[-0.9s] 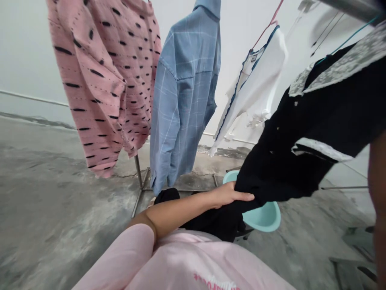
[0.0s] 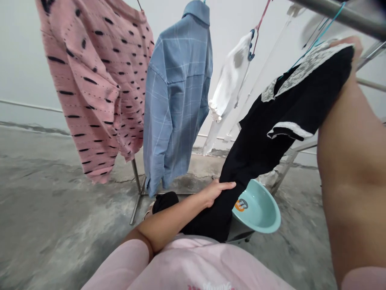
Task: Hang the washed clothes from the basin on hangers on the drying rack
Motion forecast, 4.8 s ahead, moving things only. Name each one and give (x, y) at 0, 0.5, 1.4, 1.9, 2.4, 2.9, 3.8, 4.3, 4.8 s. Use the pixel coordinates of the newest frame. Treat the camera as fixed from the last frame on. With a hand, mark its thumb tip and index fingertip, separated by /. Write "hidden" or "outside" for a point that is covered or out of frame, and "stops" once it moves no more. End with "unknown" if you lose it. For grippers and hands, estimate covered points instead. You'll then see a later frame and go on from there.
black garment with white lace collar: (274, 129) (266, 124) (252, 139) (262, 148) (252, 140) stops
left hand: (239, 185)/(237, 185) (217, 184)/(215, 181) (198, 177)/(201, 174) (200, 190)/(197, 191) (200, 200)/(199, 201) (190, 207)/(188, 209) (192, 213)/(188, 213) (190, 222)/(190, 222) (171, 228)/(171, 227)

